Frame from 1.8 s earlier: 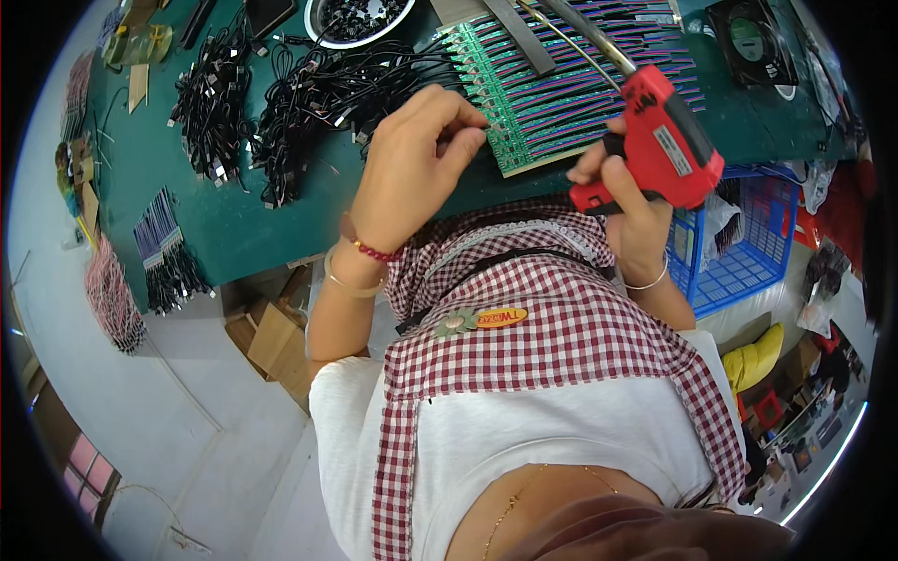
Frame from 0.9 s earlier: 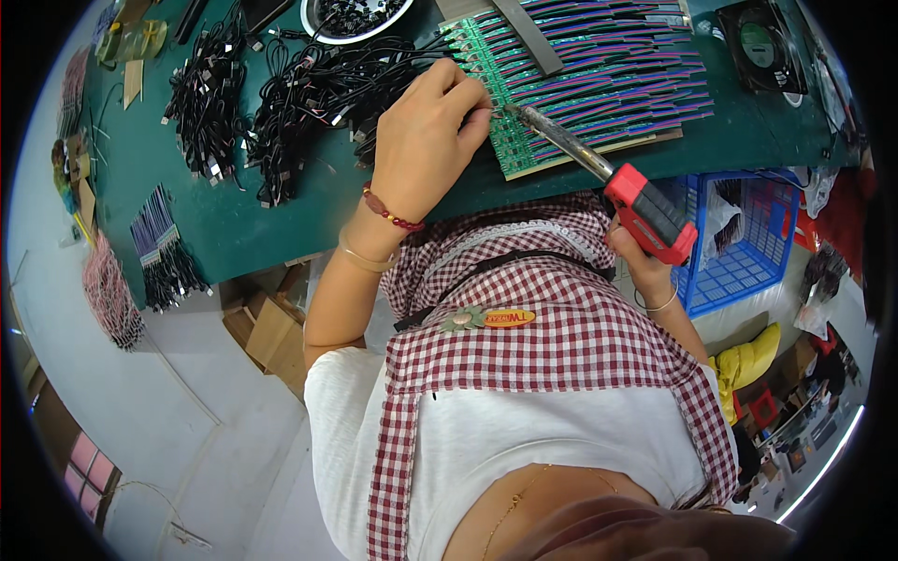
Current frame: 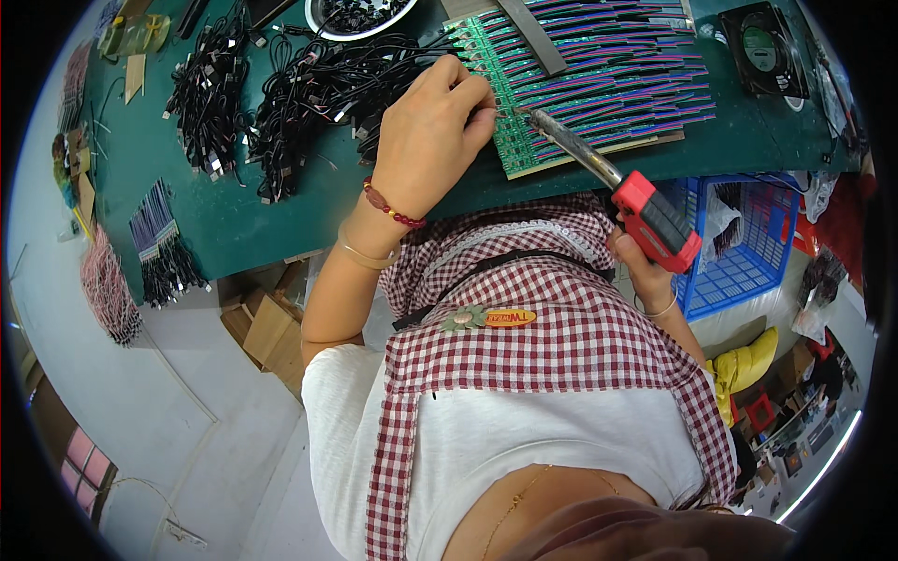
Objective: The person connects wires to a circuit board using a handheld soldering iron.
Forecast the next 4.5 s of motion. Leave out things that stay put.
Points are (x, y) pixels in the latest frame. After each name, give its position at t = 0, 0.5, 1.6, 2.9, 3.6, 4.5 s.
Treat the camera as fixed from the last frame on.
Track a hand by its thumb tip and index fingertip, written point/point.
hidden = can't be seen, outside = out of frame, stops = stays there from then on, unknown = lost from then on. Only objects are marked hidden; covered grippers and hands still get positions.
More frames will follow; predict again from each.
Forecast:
red soldering gun: (644, 209) (646, 212) (657, 208) (714, 160) (599, 95) (619, 112)
black USB cable: (474, 112) hidden hidden (421, 126) hidden hidden
black USB cable: hidden hidden hidden hidden (459, 139) (485, 186)
left hand: (485, 108)/(480, 102) (489, 111)/(484, 105) (491, 111)/(487, 103) (305, 129)/(306, 99) (440, 149)/(442, 139) (510, 172)/(498, 177)
right hand: (611, 242)/(614, 227) (612, 246)/(615, 231) (621, 238)/(626, 203) (673, 181)/(667, 141) (530, 150)/(544, 112) (562, 165)/(568, 144)

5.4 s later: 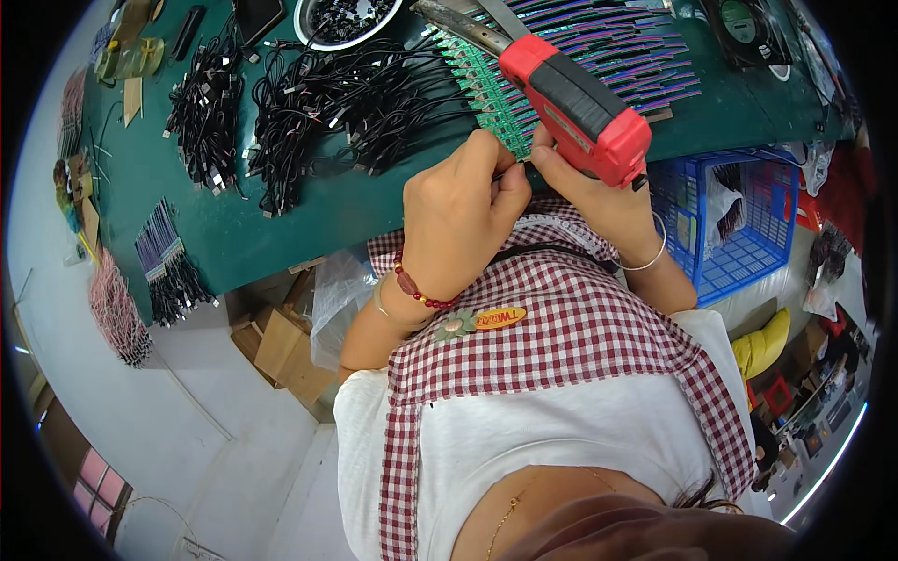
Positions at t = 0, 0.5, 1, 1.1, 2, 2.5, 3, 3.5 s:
red soldering gun: (564, 101) (602, 87) (624, 107) (634, 117) (643, 194) (639, 204) (634, 204) (646, 205)
black USB cable: (502, 173) (480, 178) (494, 179) (501, 181) (380, 167) (382, 170) (383, 170) hidden
left hand: (515, 171)/(499, 170) (509, 159)/(501, 164) (517, 162)/(503, 167) (525, 163)/(510, 171) (475, 124)/(461, 126) stops
right hand: (533, 162)/(553, 105) (552, 149)/(561, 98) (543, 151)/(561, 110) (552, 149)/(567, 113) (619, 229)/(615, 212) (608, 237)/(610, 230) (607, 239)/(609, 228) (615, 237)/(615, 235)

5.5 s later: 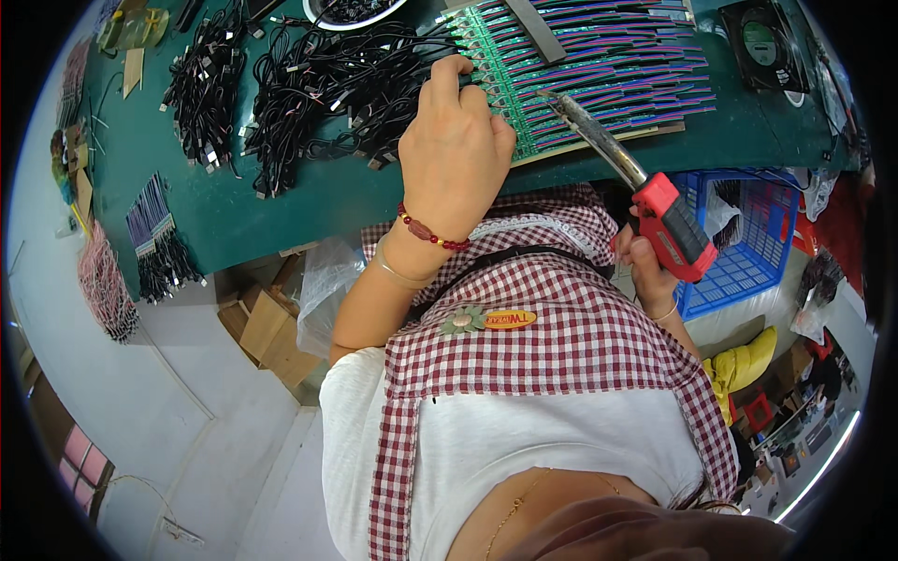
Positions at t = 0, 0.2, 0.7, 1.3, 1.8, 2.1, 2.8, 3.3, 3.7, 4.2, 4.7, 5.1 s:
red soldering gun: (665, 213) (675, 205) (686, 189) (634, 102) (607, 101) (611, 100) (613, 99) (661, 116) (654, 208) (637, 223) (648, 225) (644, 228)
black USB cable: (386, 156) (382, 156) (419, 141) hidden hidden hidden hidden hidden hidden hidden hidden hidden
black USB cable: hidden hidden (321, 115) (518, 160) (501, 165) (496, 168) (507, 161) (486, 139) (384, 156) stops
left hand: (491, 116)/(477, 119) (483, 118)/(474, 111) (339, 132)/(326, 122) (487, 159)/(501, 157) (518, 153)/(507, 151) (518, 155)/(506, 154) (516, 151)/(516, 146) (494, 128)/(492, 123) stops
right hand: (630, 244)/(632, 204) (637, 232)/(635, 191) (650, 215)/(642, 173) (556, 154)/(567, 97) (556, 142)/(564, 120) (552, 150)/(556, 128) (562, 150)/(565, 134) (598, 149)/(606, 118) (620, 239)/(624, 229) (606, 255)/(612, 242) stops

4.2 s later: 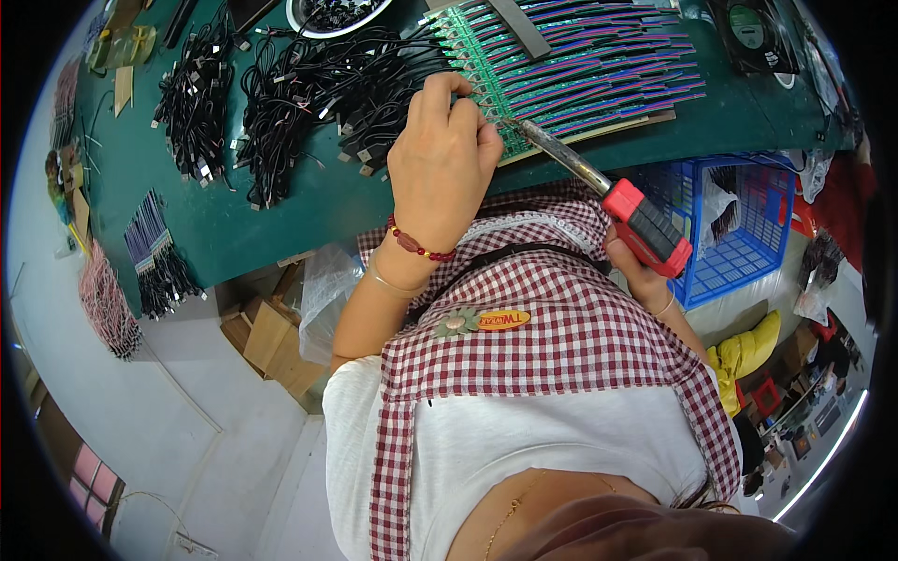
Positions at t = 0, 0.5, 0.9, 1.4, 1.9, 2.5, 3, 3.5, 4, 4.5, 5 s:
red soldering gun: (633, 215) (643, 216) (640, 219) (653, 220) (686, 195) (689, 186) (683, 143) (630, 108) (658, 114) (660, 115) (603, 95)
black USB cable: (373, 163) (373, 163) (374, 163) (375, 163) (416, 156) (416, 156) hidden hidden hidden hidden hidden
black USB cable: hidden hidden hidden hidden hidden (269, 112) (344, 137) (361, 91) (287, 92) (338, 114) (460, 175)
left hand: (481, 127)/(473, 126) (483, 125)/(473, 126) (482, 126)/(474, 125) (483, 124)/(475, 123) (377, 97)/(366, 87) (271, 111)/(265, 108) (365, 112)/(365, 112) (346, 86)/(354, 80) (293, 95)/(306, 89) (348, 120)/(349, 115) (487, 164)/(481, 160)
right hand: (603, 248)/(608, 235) (612, 247)/(617, 236) (609, 251)/(613, 236) (618, 252)/(624, 220) (648, 218)/(647, 183) (652, 207)/(648, 172) (627, 176)/(629, 134) (567, 150)/(581, 104) (599, 144)/(611, 107) (599, 146)/(612, 108) (534, 155)/(535, 120)

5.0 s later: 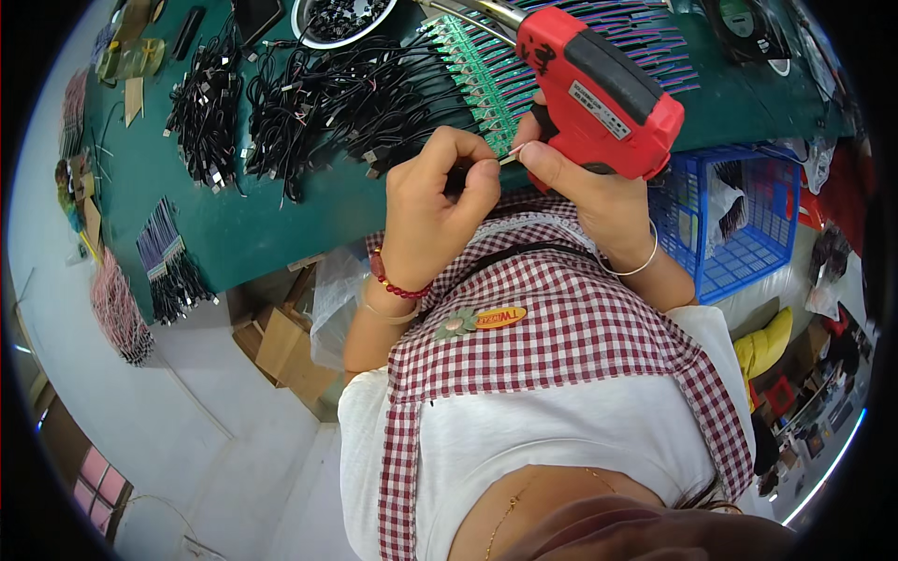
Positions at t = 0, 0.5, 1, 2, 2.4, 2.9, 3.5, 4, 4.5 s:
red soldering gun: (592, 91) (592, 95) (580, 104) (647, 215) (649, 218) (651, 220) (657, 225) (688, 202) (697, 188)
black USB cable: (460, 175) (482, 176) (520, 168) (388, 176) (388, 179) (387, 178) (389, 177) (409, 170) (429, 164)
left hand: (486, 164)/(480, 161) (509, 165)/(498, 162) (510, 170)/(510, 163) (488, 142)/(480, 142) (487, 140)/(478, 142) (488, 138)/(478, 138) (490, 141)/(481, 140) (463, 127)/(451, 122) (347, 106)/(339, 106)
right hand: (529, 152)/(528, 119) (534, 158)/(540, 124) (543, 175)/(535, 154) (619, 246)/(621, 233) (618, 250)/(621, 236) (620, 251)/(623, 240) (624, 253)/(626, 242) (653, 231)/(651, 194) (664, 210)/(656, 176)

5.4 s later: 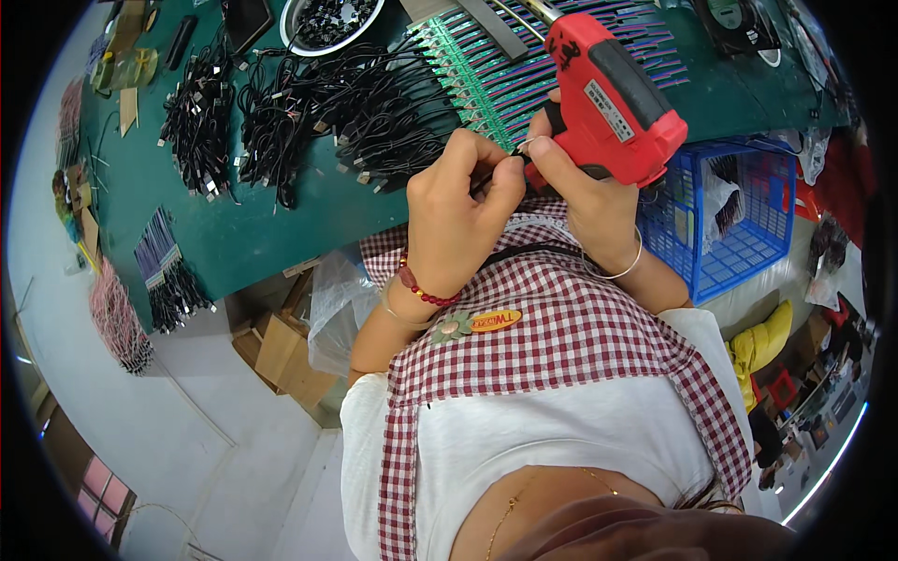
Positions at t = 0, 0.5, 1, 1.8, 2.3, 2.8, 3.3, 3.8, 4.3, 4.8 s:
red soldering gun: (606, 98) (583, 101) (589, 93) (649, 222) (638, 226) (648, 230) (645, 232) (648, 231) (687, 82) (598, 18)
black USB cable: (484, 174) (485, 176) (495, 175) (379, 179) (382, 182) (382, 182) (383, 181) (385, 184) (370, 180) hidden
left hand: (509, 161)/(495, 159) (510, 164)/(498, 165) (504, 164)/(500, 161) (478, 154)/(471, 155) (479, 158)/(472, 158) unknown
right hand: (538, 144)/(538, 126) (546, 158)/(545, 133) (537, 145)/(539, 120) (619, 256)/(622, 229) (607, 256)/(612, 245) (616, 258)/(618, 248) (614, 262)/(616, 252) (618, 260)/(620, 248) (663, 106)/(628, 69) (582, 40)/(555, 22)

